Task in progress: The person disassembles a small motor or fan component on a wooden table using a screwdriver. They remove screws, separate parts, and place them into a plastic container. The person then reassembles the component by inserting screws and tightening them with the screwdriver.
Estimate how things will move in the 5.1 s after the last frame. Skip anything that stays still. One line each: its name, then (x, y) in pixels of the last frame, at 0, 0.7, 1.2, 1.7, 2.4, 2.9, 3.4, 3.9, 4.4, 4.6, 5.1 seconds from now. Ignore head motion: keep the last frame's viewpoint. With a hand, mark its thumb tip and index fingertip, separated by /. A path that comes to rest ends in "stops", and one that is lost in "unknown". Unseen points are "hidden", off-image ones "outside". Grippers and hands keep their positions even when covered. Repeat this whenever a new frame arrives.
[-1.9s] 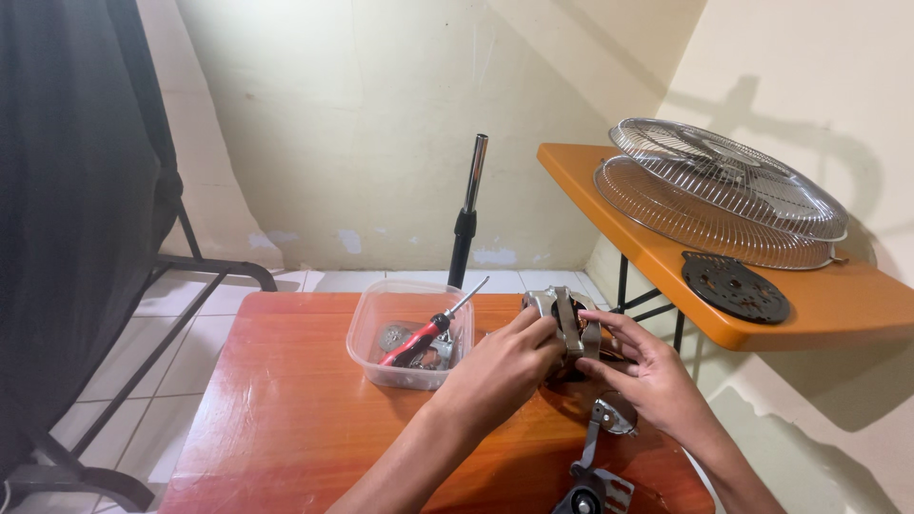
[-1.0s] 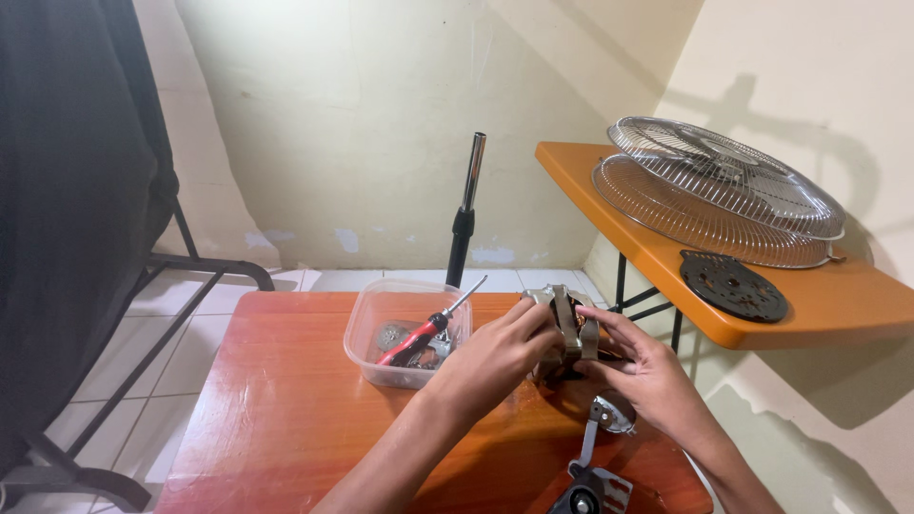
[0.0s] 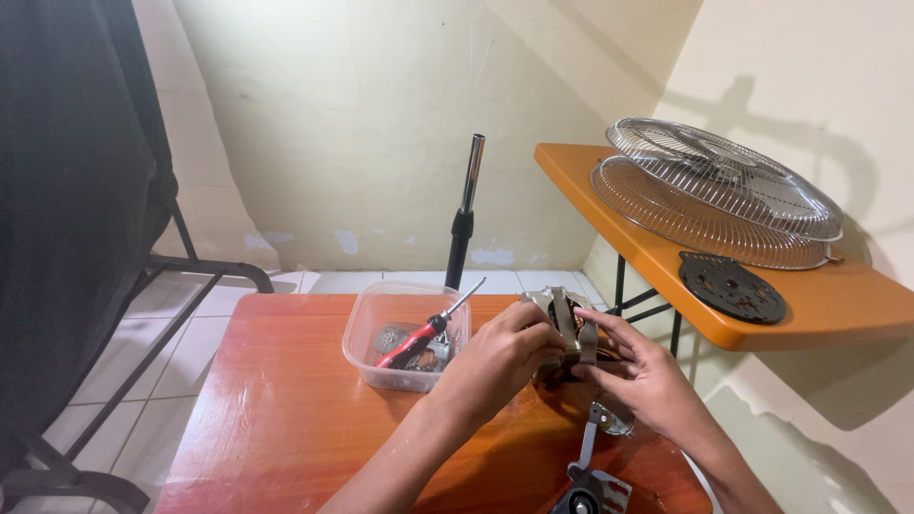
red and black screwdriver: (424, 333) (424, 333) (424, 333) (424, 333) (424, 333) (454, 313) (457, 309) (406, 355) (438, 329) (478, 356) (479, 365)
clear plastic container: (406, 337) (406, 337) (406, 337) (406, 337) (406, 337) (406, 337) (406, 337) (379, 335) (342, 335) stops
left hand: (549, 357)/(558, 344) (578, 366)/(584, 355) (578, 369)/(590, 350) (568, 363)/(576, 348) (549, 357)/(553, 331) (463, 318)/(450, 298) (472, 310)/(469, 300) (435, 358)/(420, 368) (465, 334)/(445, 336) (492, 367)/(515, 336) (493, 376)/(523, 357)
right hand: (582, 372)/(575, 311) (607, 362)/(590, 354) (609, 363)/(597, 347) (612, 359)/(600, 347) (600, 364)/(590, 348) (573, 354)/(566, 334) (599, 357)/(593, 337) (606, 365)/(596, 344) (609, 371)/(603, 347) (602, 375)/(594, 355) (599, 376)/(597, 359)

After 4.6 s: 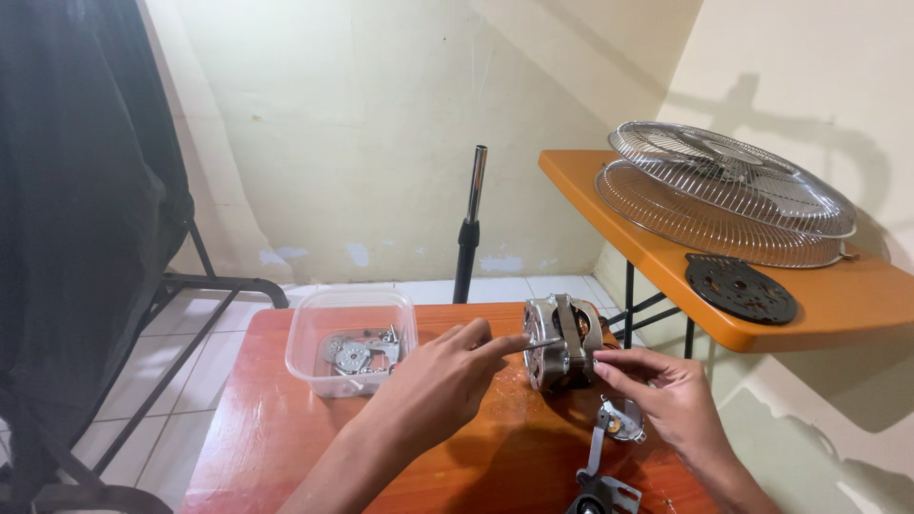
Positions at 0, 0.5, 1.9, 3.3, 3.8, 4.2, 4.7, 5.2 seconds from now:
left hand: (494, 369)/(515, 338) (496, 377)/(525, 358) (488, 394)/(519, 371) (479, 348)/(468, 322) (468, 351)/(452, 324) (466, 333)/(453, 344) (482, 372)/(469, 348) (485, 374)/(473, 347)
right hand: (605, 374)/(597, 354) (602, 375)/(598, 358) (595, 371)/(596, 353) (594, 356)/(601, 336) (597, 363)/(591, 354) (595, 366)/(590, 352) (596, 365)/(591, 350) (596, 357)/(602, 350)

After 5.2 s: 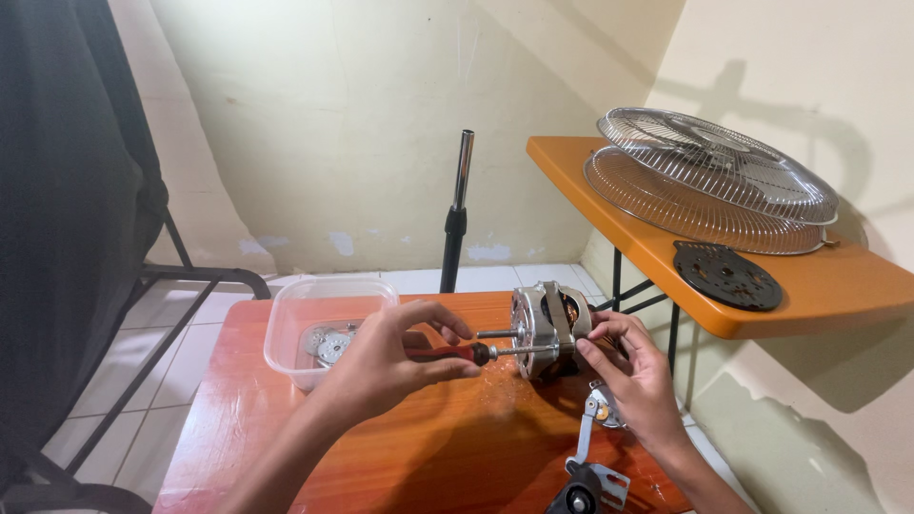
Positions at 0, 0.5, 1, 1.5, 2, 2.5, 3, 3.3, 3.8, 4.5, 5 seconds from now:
red and black screwdriver: (460, 353) (456, 336) (458, 341) (460, 351) (460, 351) (461, 357) (460, 359) (464, 351) (465, 356) (470, 368) (472, 364)
left hand: (473, 368)/(461, 341) (442, 317)/(442, 321) (455, 352)/(451, 319) (459, 358)/(447, 326) (461, 368)/(457, 327) (473, 355)/(466, 354) (473, 362)/(466, 357) (473, 366)/(471, 345) (487, 370)/(479, 355) (503, 370)/(456, 399) (494, 369)/(457, 362)
right hand: (586, 348)/(592, 341) (583, 348)/(592, 320) (581, 346)/(581, 297) (582, 352)/(578, 297) (581, 340)/(580, 299) (579, 346)/(579, 295) (579, 345)/(580, 294) (580, 348)/(582, 296) (580, 346)/(573, 290) (580, 351)/(563, 281) (576, 353)/(559, 285)

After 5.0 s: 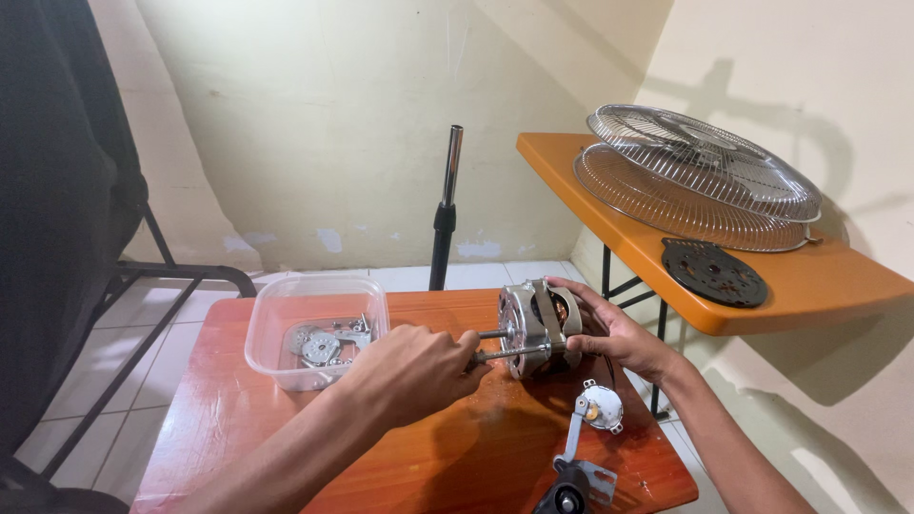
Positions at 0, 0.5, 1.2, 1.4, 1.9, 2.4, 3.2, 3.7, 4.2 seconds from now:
left hand: (485, 366)/(448, 359) (477, 382)/(463, 371) (472, 377)/(474, 376) (473, 373)/(470, 369) (478, 369)/(440, 377) (474, 369)/(428, 380) (478, 367)/(449, 369) stops
right hand: (568, 349)/(551, 281) (571, 352)/(551, 280) (575, 354)/(558, 279) (574, 354)/(559, 279) (574, 354)/(560, 277) (573, 353)/(564, 283) (570, 349)/(573, 286) (572, 345)/(573, 289) (572, 344)/(568, 292)

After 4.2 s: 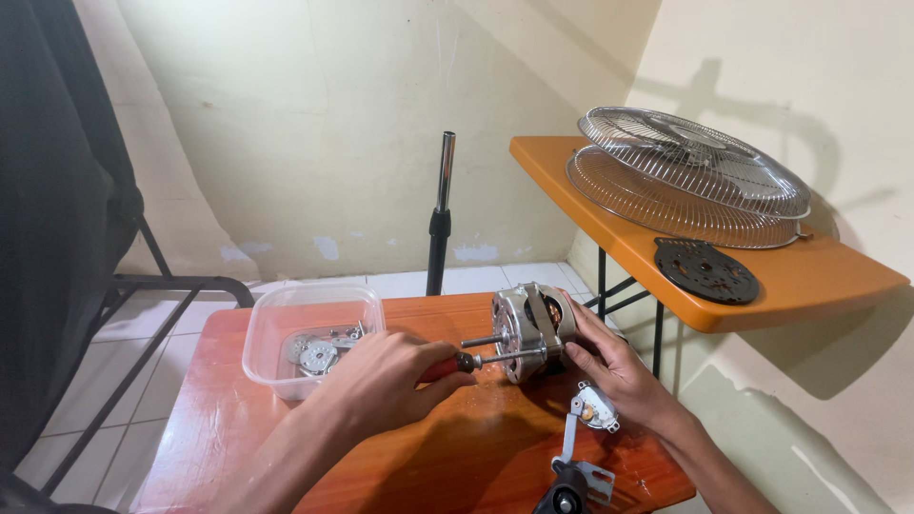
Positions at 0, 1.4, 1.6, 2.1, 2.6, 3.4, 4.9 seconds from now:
left hand: (468, 382)/(439, 375) (475, 390)/(439, 373) (476, 387)/(438, 374) (480, 381)/(451, 401) (482, 390)/(439, 389) (469, 384)/(433, 377) (473, 375)/(440, 417)
right hand: (567, 347)/(562, 296) (563, 348)/(552, 289) (562, 346)/(552, 289) (550, 363)/(546, 288) (550, 357)/(549, 280) (553, 355)/(549, 281) (564, 366)/(550, 289)

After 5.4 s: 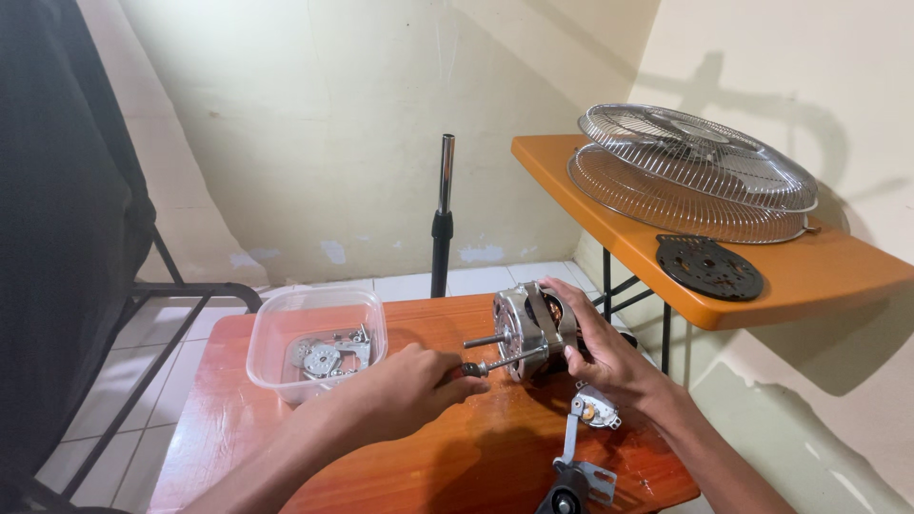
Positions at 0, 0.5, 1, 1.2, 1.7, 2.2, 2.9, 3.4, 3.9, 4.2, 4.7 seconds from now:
red and black screwdriver: (460, 373) (460, 362) (462, 367) (462, 365) (461, 368) (458, 362) (443, 303) (461, 323) (464, 328) (468, 333) (469, 335)
metal fan motor: (536, 331) (535, 333) (536, 334) (536, 330) (538, 331) (543, 331) (542, 341) (549, 350) stops
left hand: (484, 383)/(448, 394) (494, 370)/(452, 386) (487, 375)/(442, 382) (486, 373)/(440, 375) (478, 382)/(461, 374) (471, 375)/(463, 374) (465, 315)/(476, 297) (480, 332)/(493, 318) (486, 332)/(495, 318) (487, 335)/(497, 330) (484, 336)/(496, 333)
right hand: (562, 359)/(549, 284) (566, 355)/(561, 273) (566, 353)/(563, 275) (566, 353)/(563, 274) (567, 360)/(557, 286) (565, 360)/(556, 286) (560, 325)/(539, 293) (572, 355)/(558, 302) (573, 354)/(566, 312) stops

